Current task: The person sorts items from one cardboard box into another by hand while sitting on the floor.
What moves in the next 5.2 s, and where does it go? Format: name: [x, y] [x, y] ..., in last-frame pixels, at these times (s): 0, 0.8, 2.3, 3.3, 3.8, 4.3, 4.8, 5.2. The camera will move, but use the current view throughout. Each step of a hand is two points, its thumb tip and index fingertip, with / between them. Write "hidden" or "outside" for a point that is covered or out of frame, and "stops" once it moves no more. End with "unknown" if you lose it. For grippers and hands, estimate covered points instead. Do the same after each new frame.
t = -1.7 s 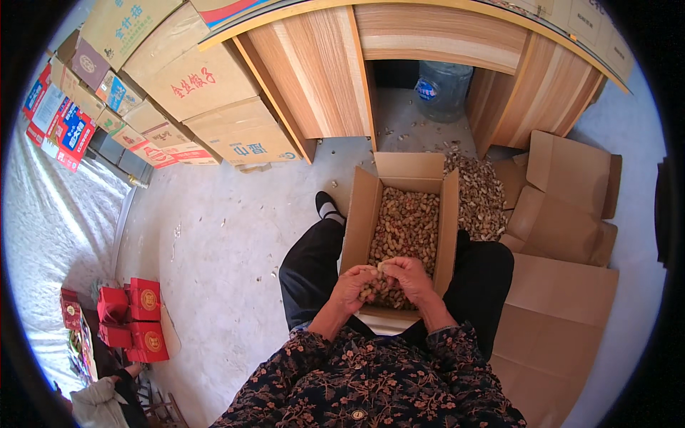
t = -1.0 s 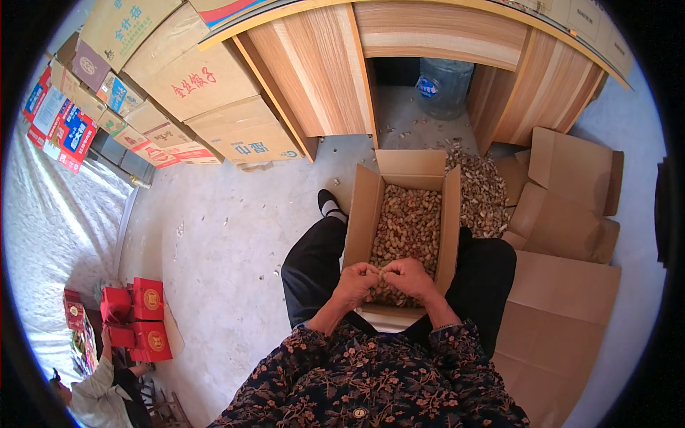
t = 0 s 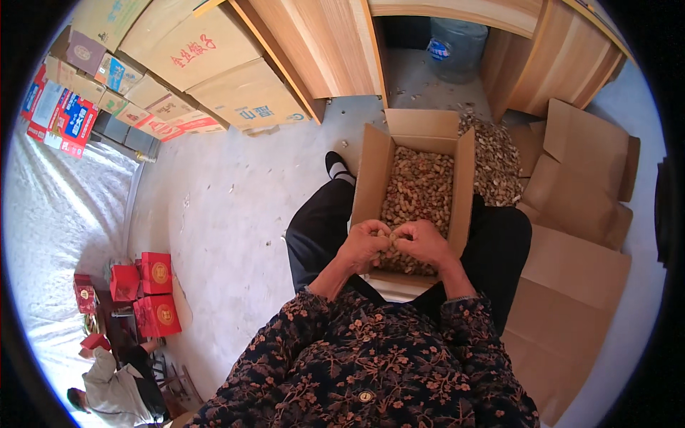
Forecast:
left hand: [391, 243]/[389, 235] [392, 238]/[390, 233] [392, 236]/[393, 229] [386, 237]/[387, 230] [380, 232]/[380, 225] [376, 237]/[376, 237] [381, 232]/[388, 235] [380, 231]/[388, 237]
right hand: [400, 244]/[400, 243] [397, 240]/[404, 240] [401, 223]/[394, 226] [396, 232]/[388, 226] [400, 229]/[394, 221] [381, 248]/[379, 234] [398, 234]/[396, 228] [389, 244]/[390, 237]

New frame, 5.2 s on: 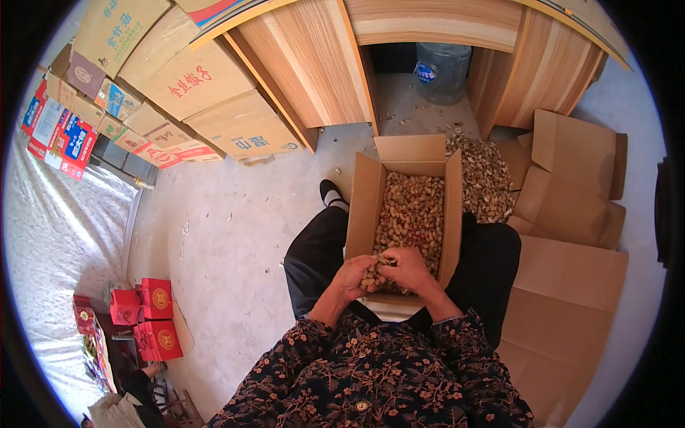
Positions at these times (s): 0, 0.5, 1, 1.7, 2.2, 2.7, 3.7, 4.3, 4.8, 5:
empty peanut shells: [386, 260] [388, 254] [457, 204] hidden hidden hidden hidden hidden hidden hidden
peanut pod: hidden hidden hidden [383, 254] [382, 257] [378, 257] [378, 257] [380, 255] [398, 248] [395, 244]
left hand: [373, 256]/[382, 261] [376, 258]/[380, 257] [374, 257]/[375, 259] [374, 254]/[378, 258] [376, 254]/[378, 258] [376, 257]/[375, 255] [377, 258]/[378, 258] [377, 254]/[376, 254] stops
right hand: [382, 268]/[383, 261] [384, 255]/[387, 264] [458, 207]/[445, 201] [385, 259]/[382, 256] [386, 260]/[383, 252] [385, 260]/[381, 259] [384, 261]/[383, 260] [386, 255]/[383, 254] [396, 245]/[393, 245] [399, 242]/[394, 244]

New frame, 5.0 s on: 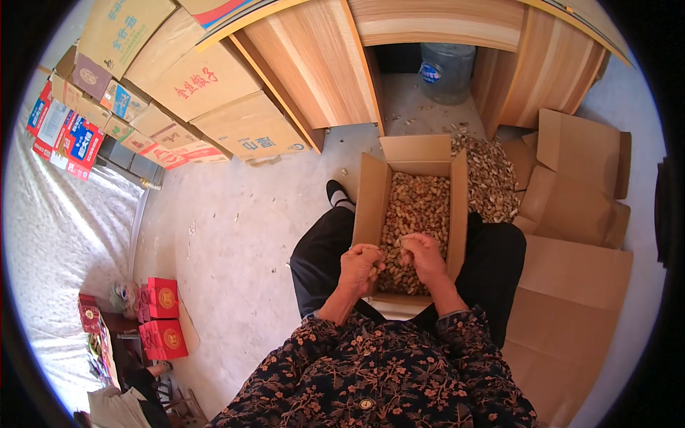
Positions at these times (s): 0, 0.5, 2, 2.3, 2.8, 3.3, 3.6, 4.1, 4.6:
peanut pod: [401, 243] [383, 250] hidden hidden hidden hidden hidden hidden hidden
left hand: [380, 251]/[377, 250] [383, 251]/[383, 253] [382, 251]/[382, 251] [385, 257]/[384, 256] [385, 263]/[385, 262] [384, 259]/[384, 260] [386, 262]/[386, 260] [384, 263]/[384, 261] [384, 258]/[384, 255]
right hand: [405, 241]/[400, 243] [391, 249]/[387, 251] [390, 253]/[387, 254] [392, 255]/[388, 257] [391, 265]/[391, 266] [391, 261]/[390, 265] [392, 264]/[392, 267] [389, 266]/[394, 266] [394, 254]/[391, 256]

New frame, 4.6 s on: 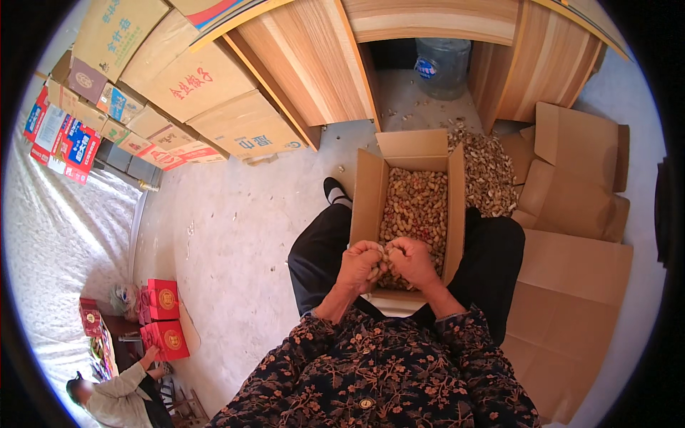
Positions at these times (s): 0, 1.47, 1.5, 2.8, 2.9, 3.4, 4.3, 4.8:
right hand: [392, 250]/[389, 252] [390, 246]/[389, 248] [391, 245]/[390, 248] [404, 235]/[402, 235] [403, 235]/[401, 236] [392, 247]/[392, 250] [385, 258]/[384, 257] [388, 249]/[385, 248]

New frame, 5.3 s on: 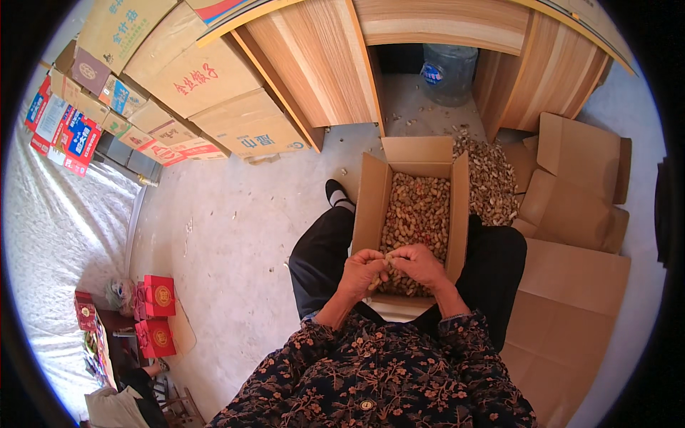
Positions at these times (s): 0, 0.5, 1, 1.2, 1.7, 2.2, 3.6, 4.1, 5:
peanut pod: [387, 258] [388, 264] [385, 266] [387, 261] [397, 252] [402, 251] hidden hidden hidden
right hand: [393, 261]/[389, 264] [395, 266]/[394, 268] [389, 270]/[389, 270] [391, 264]/[391, 265] [406, 248]/[397, 251] [404, 245]/[397, 248] [391, 268]/[392, 248] [392, 258]/[389, 255] [396, 269]/[396, 272]

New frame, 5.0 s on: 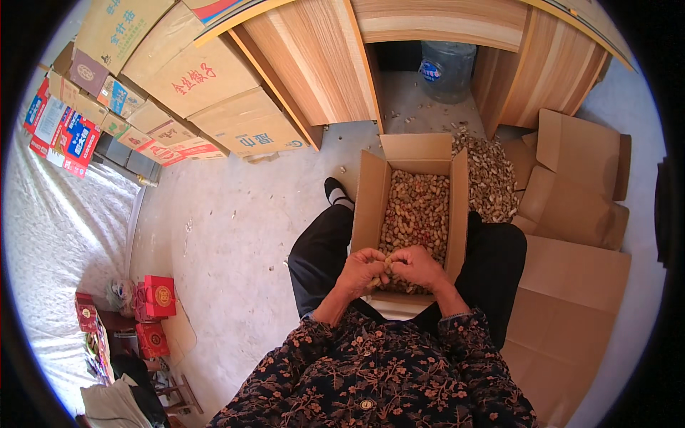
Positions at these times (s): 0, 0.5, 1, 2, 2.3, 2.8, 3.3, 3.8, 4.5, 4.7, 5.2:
left hand: [385, 266]/[386, 261] [386, 270]/[386, 267] [387, 259]/[386, 258] [383, 254]/[383, 258] [376, 249]/[380, 257] [372, 246]/[378, 258] [371, 247]/[380, 260] [373, 250]/[382, 261] [378, 257]/[379, 259] [381, 260]/[381, 260] [383, 262]/[383, 264]
right hand: [395, 266]/[395, 269] [391, 270]/[393, 270] [396, 258]/[394, 259] [390, 254]/[387, 256] [395, 252]/[391, 252] [379, 280]/[375, 272] [379, 279]/[378, 273] [379, 280]/[380, 275] [391, 257]/[387, 260] stops

